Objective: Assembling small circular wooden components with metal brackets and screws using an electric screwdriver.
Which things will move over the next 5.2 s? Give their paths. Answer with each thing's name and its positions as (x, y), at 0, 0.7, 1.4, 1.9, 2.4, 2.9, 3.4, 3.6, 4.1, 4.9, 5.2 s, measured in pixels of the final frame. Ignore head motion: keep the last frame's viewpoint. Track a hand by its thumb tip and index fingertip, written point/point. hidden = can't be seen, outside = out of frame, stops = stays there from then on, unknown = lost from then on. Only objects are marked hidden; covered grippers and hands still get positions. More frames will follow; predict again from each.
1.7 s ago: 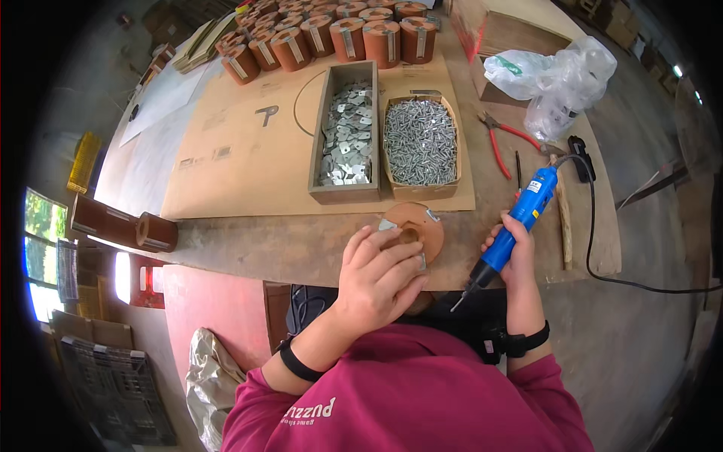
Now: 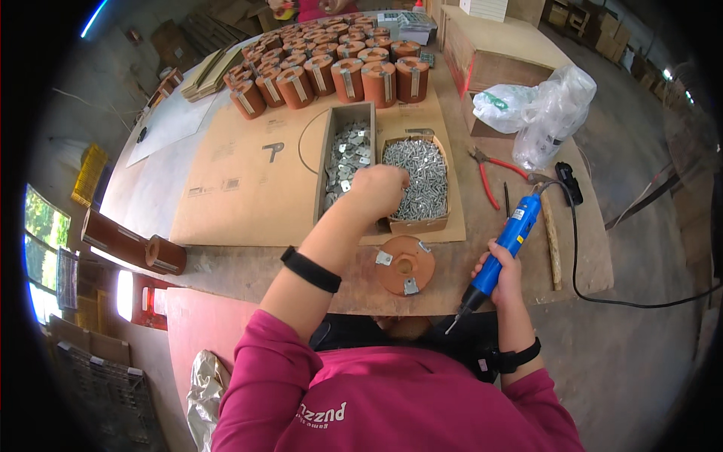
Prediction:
blue electric screwdriver: (506, 249) (509, 247) (576, 236) (605, 329) (596, 343) (543, 219) (510, 201) (504, 206) (457, 175) (473, 163) (474, 162)
small silver screw: hidden hidden hidden (409, 303) (412, 323) hidden hidden hidden hidden hidden hidden
left hand: (401, 197)/(405, 183) (409, 190)/(406, 182) (385, 284)/(384, 275) (418, 315)/(411, 304) (416, 317)/(412, 309) (409, 292)/(412, 279) (397, 292)/(411, 275) (404, 294)/(411, 276) (430, 289)/(414, 260) (429, 291)/(413, 269) (429, 291)/(413, 267)
right hand: (492, 244)/(493, 242) (492, 244)/(493, 243) (562, 232)/(554, 198) (620, 319)/(624, 202) (566, 331)/(593, 215) (436, 246)/(481, 165) (410, 243)/(449, 170) (409, 245)/(445, 174) (384, 238)/(406, 178) (399, 227)/(422, 172) (405, 225)/(425, 164)

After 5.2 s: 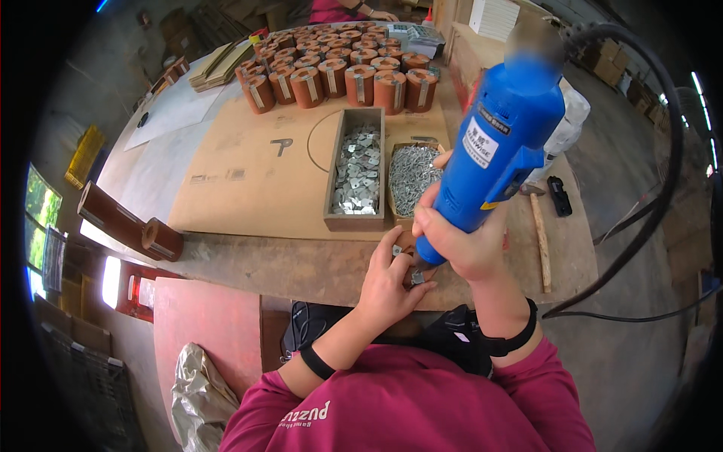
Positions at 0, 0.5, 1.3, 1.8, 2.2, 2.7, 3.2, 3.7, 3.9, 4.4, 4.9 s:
blue electric screwdriver: (491, 156) (549, 232) (487, 245) (482, 222) (479, 209) stops
left hand: (430, 285)/(416, 262) (417, 285)/(412, 260) (419, 284)/(410, 259) (424, 281)/(412, 264) (424, 279)/(410, 265) (415, 284)/(409, 268) (408, 282)/(405, 264) (400, 287)/(397, 267) stops
right hand: (424, 211)/(445, 160) (534, 227)/(535, 207) (470, 249)/(472, 249) (468, 231)/(486, 211) (479, 255)/(482, 234) (494, 328)/(490, 331) (492, 316)/(485, 316) (494, 324)/(483, 321) (485, 321)/(476, 320) (484, 323)/(476, 323) (483, 325)/(474, 326)

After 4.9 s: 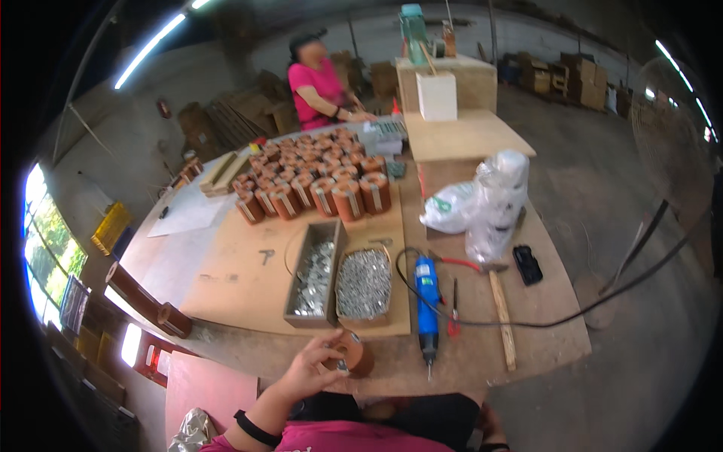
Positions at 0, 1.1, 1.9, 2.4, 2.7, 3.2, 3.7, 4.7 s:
right hand: (482, 403)/(474, 405) (487, 393)/(479, 397) (484, 385)/(478, 388) (482, 384)/(476, 387) (481, 385)/(476, 388) (481, 385)/(476, 388) (482, 389)/(479, 392) (467, 356)/(466, 339)

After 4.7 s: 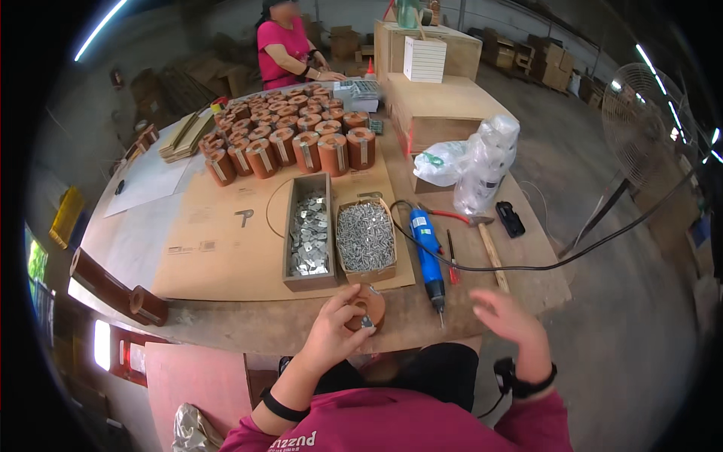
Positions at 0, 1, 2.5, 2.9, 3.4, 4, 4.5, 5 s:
red-handled manual screwdriver: (453, 260) (445, 290) (387, 310) (376, 305) (378, 298) (382, 309) (480, 305) (473, 268)
small metal bracket: (366, 322) (366, 322) (366, 322) (366, 322) (366, 322) (366, 322) (372, 329) (352, 307)
left hand: (370, 330)/(362, 313) (383, 338)/(372, 319) (386, 342)/(370, 313) (384, 339)/(370, 318) (380, 340)/(369, 318) (377, 343)/(353, 300) (368, 328)/(344, 301) (347, 314)/(340, 307)
right hand: (477, 310)/(474, 294) (462, 319)/(474, 278) (436, 277)/(396, 300) (383, 299)/(374, 304) (365, 296)/(363, 291) (380, 319)/(383, 319) (470, 317)/(469, 313) (466, 293)/(462, 289)

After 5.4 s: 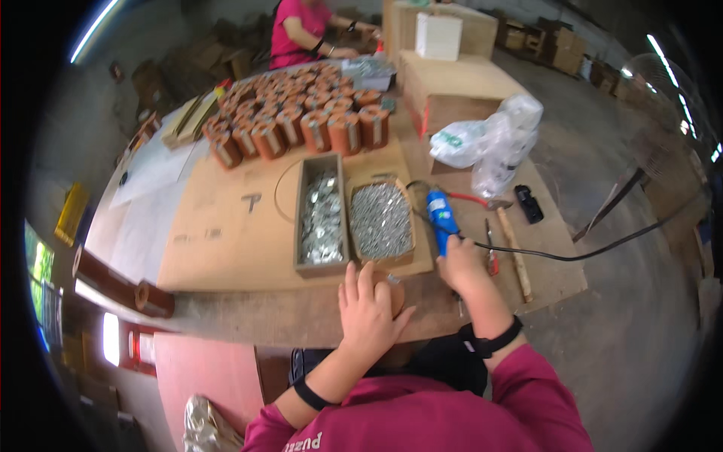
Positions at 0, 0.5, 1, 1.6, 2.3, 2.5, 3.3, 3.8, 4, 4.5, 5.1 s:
blue electric screwdriver: (445, 234) (446, 256) (452, 256) (463, 254) (464, 259) (461, 257) (461, 259) (462, 262) (463, 261) (513, 240) (544, 291)
round brown wooden component: (384, 295) (367, 304) (383, 297) stops
small silver screw: hidden hidden hidden hidden hidden hidden hidden (326, 257) (340, 238) (367, 280) (406, 338)
left hand: (410, 314)/(387, 287) (384, 322)/(364, 305) (379, 319)/(364, 304) (371, 219)/(362, 201) (375, 222)/(384, 219) (372, 233)/(380, 227) (369, 230)/(367, 221) (327, 263)/(325, 256) (338, 243)/(336, 237) (398, 312)/(399, 300) (416, 346)/(417, 340)
right hand: (444, 259)/(456, 241) (435, 267)/(433, 254) (432, 253)/(432, 256) (445, 256)/(443, 261) (455, 259)/(452, 256) (453, 257)/(450, 254) (455, 254)/(453, 254) (458, 254)/(456, 253) (457, 254)/(455, 252) (522, 238)/(507, 204) (560, 291)/(562, 214)

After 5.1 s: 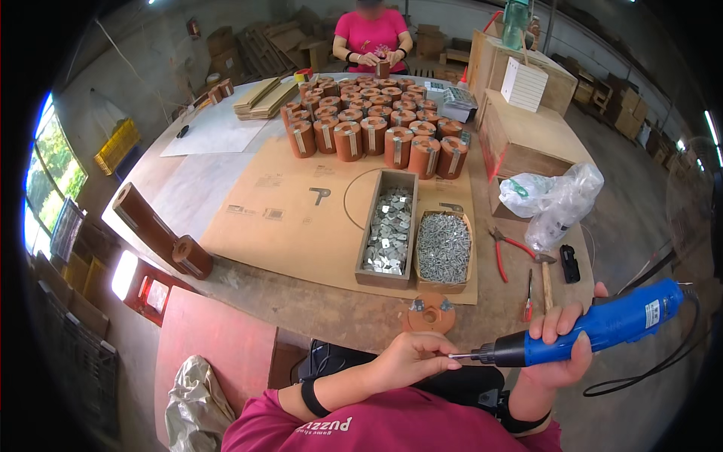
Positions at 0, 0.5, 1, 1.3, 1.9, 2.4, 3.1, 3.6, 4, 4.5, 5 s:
blue electric screwdriver: (587, 330) (588, 317) (582, 306) (576, 300) (575, 300) (576, 294) (591, 313) (592, 319) (589, 322) (579, 319) (563, 320)
small metal bracket: hidden hidden hidden hidden hidden hidden hidden (426, 282) (434, 335) (432, 332) (437, 335)
small silver screw: (448, 356) (453, 349) (456, 347) (450, 338) (455, 317) (460, 306) (479, 317) (485, 324) (476, 331) (460, 333) (442, 326)
left hand: (455, 364)/(457, 360) (453, 354)/(455, 350) (454, 351)/(451, 353) (449, 343)/(450, 341) (451, 323)/(452, 316) (403, 236)/(400, 227) (386, 246)/(379, 240) (418, 281)/(423, 274) (429, 335)/(433, 330) (429, 344)/(430, 324) (437, 345)/(433, 328)
right hand: (590, 339)/(604, 279) (589, 323)/(600, 269) (574, 317)/(588, 259) (574, 300)/(583, 257) (562, 300)/(583, 256) (582, 288)/(590, 258) (602, 310)/(611, 275) (610, 314)/(617, 277) (607, 318)/(614, 277) (586, 318)/(599, 274) (549, 322)/(581, 269)

